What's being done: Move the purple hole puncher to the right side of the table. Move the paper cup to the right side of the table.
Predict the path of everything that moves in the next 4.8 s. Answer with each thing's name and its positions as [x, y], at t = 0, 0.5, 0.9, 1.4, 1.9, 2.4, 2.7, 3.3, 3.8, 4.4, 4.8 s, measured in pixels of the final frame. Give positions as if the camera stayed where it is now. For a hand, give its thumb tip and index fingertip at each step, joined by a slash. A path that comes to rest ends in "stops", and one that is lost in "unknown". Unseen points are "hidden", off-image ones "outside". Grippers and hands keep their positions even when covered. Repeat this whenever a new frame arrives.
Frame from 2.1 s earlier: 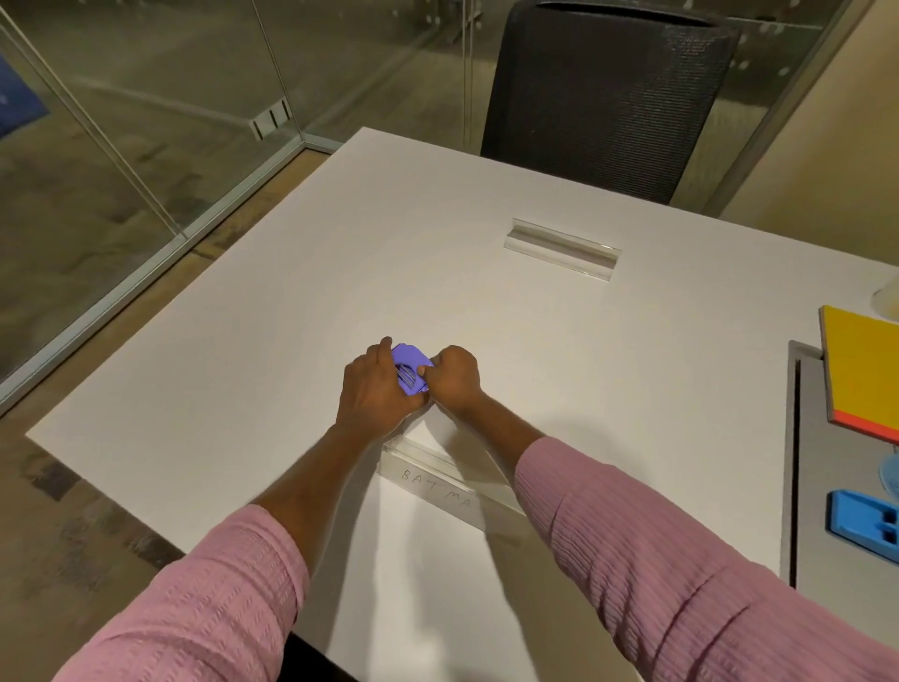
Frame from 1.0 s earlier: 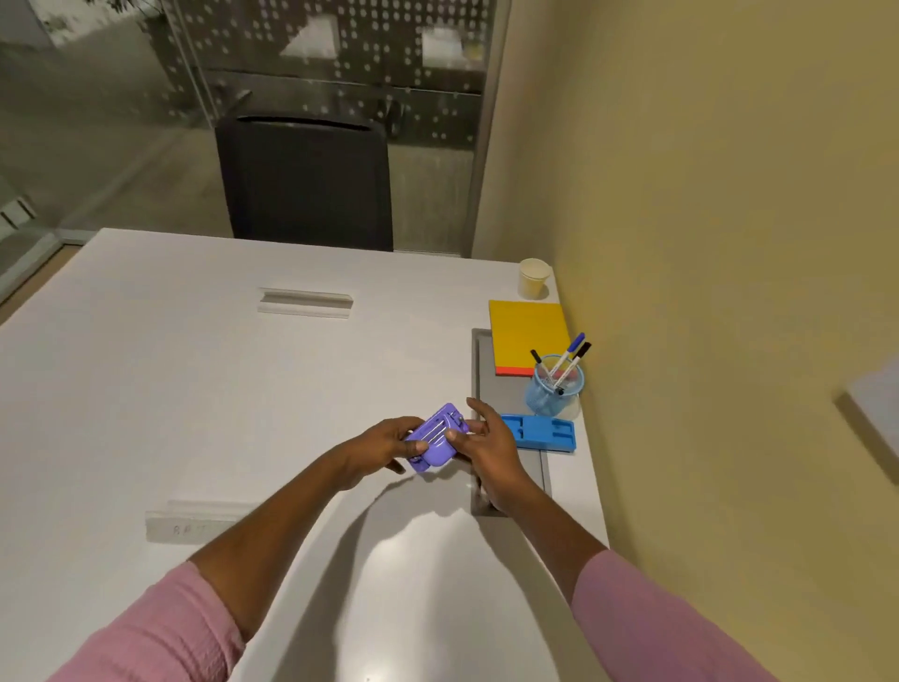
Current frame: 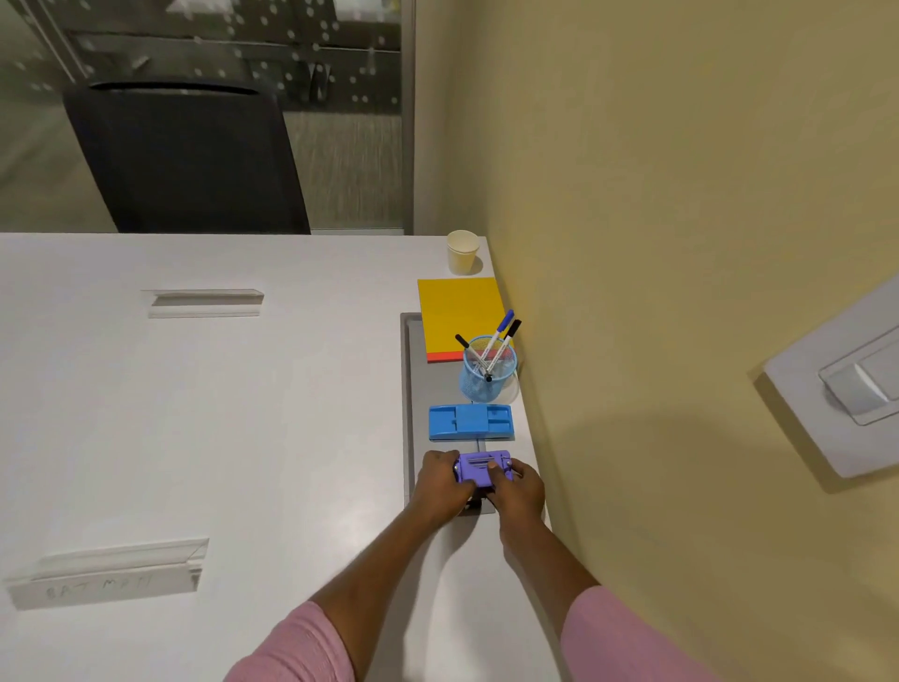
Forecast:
purple hole puncher: [483, 468] [481, 463] [481, 466] [460, 468] [477, 470] stops
left hand: [482, 479]/[473, 470] [469, 483]/[478, 469] [471, 490]/[471, 463] [440, 489]/[429, 447] [218, 592]/[163, 524] unknown
right hand: [489, 469]/[501, 461] [490, 457]/[499, 460] [493, 455]/[498, 465] [465, 457]/[489, 442] [275, 536]/[316, 464] outside unknown

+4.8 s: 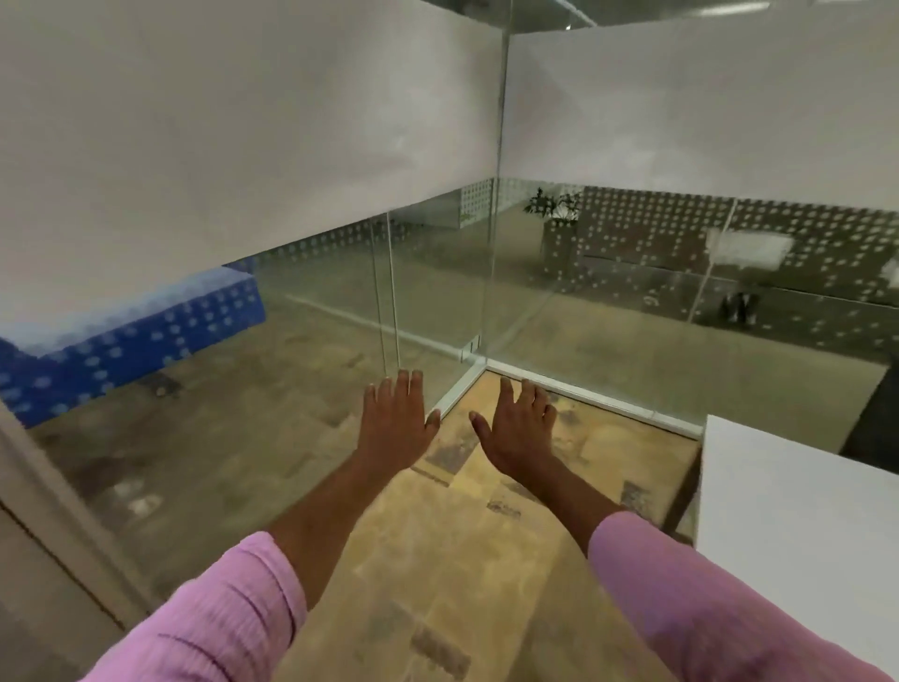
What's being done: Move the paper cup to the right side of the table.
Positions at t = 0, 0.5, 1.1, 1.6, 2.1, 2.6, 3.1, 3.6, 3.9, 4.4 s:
left hand: [431, 425]/[410, 384] [505, 324]/[495, 294] [587, 275]/[587, 255] [692, 266]/[697, 251] [802, 270]/[815, 259] outside outside outside outside outside
right hand: [472, 412]/[507, 381] [521, 326]/[549, 311] [601, 281]/[632, 277] [702, 268]/[735, 265] [806, 275]/[843, 277] outside outside outside outside outside

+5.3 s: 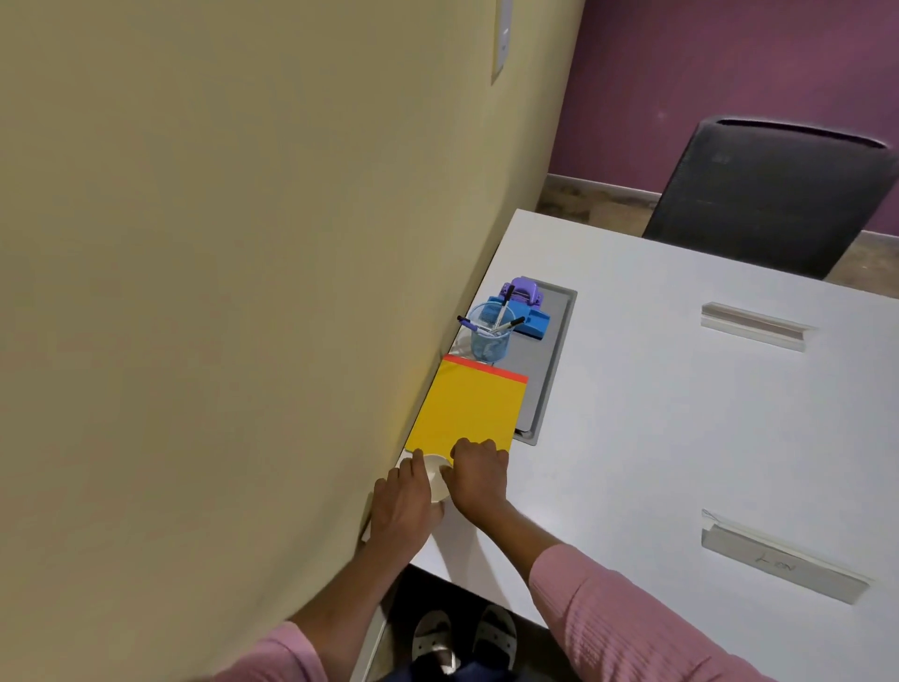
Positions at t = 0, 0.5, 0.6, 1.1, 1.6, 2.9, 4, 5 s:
white paper cup: [435, 477] [435, 479] [436, 480] [430, 476] [449, 450] [888, 601] outside outside
left hand: [444, 495]/[415, 451] [447, 500]/[418, 453] [449, 501]/[419, 454] [447, 508]/[412, 452] [431, 461]/[418, 441] outside/[854, 555] outside/[869, 561] [884, 614]/[837, 552]
right hand: [445, 463]/[458, 458] [456, 469]/[458, 471] [458, 469]/[459, 472] [449, 467]/[452, 465] [472, 446]/[474, 444] outside outside outside

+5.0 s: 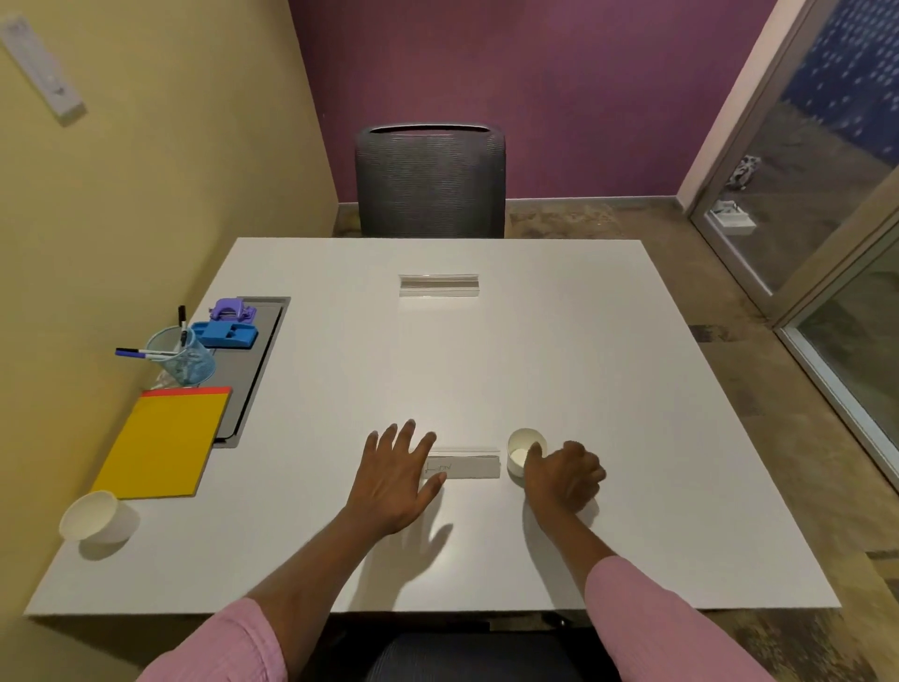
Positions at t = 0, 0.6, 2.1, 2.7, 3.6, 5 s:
white paper cup: [95, 519] [95, 519] [199, 477] [614, 619] outside outside
left hand: [440, 469]/[426, 437] [243, 501]/[230, 466] [201, 509]/[191, 450] [567, 641]/[557, 526] outside outside/[875, 213]
right hand: [534, 452]/[560, 455] [308, 462]/[334, 439] [227, 473]/[221, 490] [659, 646]/[650, 664] outside outside

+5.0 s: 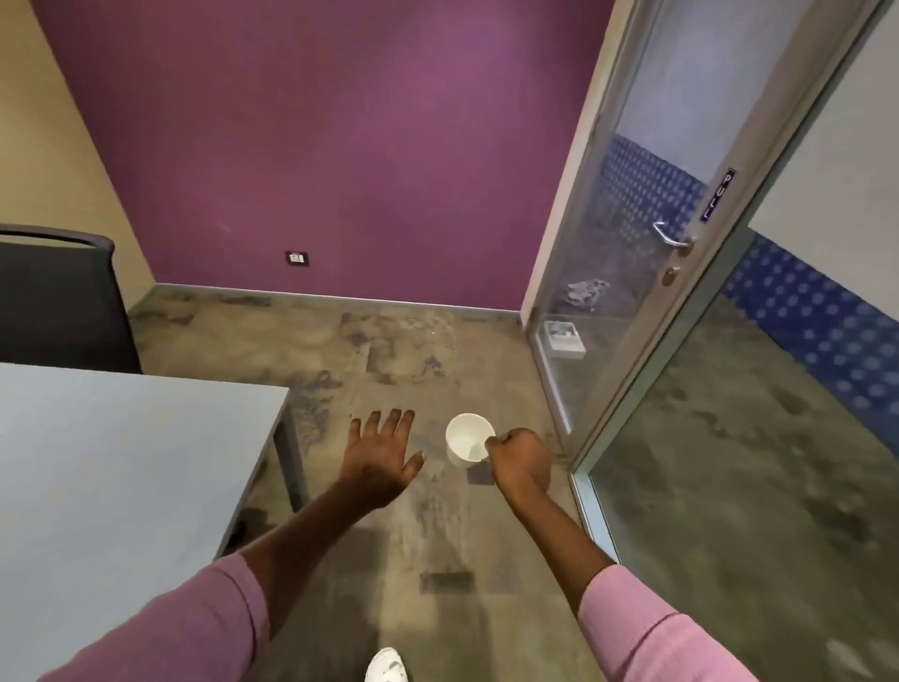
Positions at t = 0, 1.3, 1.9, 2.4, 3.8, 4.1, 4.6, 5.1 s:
white paper cup: [469, 440] [294, 200] [137, 161] [26, 158] outside outside outside outside
left hand: [424, 452]/[405, 416] [270, 203]/[242, 209] [126, 171]/[86, 181] [18, 171]/outside outside outside outside outside
right hand: [493, 448]/[493, 454] [307, 198]/[315, 199] [149, 157]/[160, 159] [30, 154]/[43, 151] outside outside outside outside

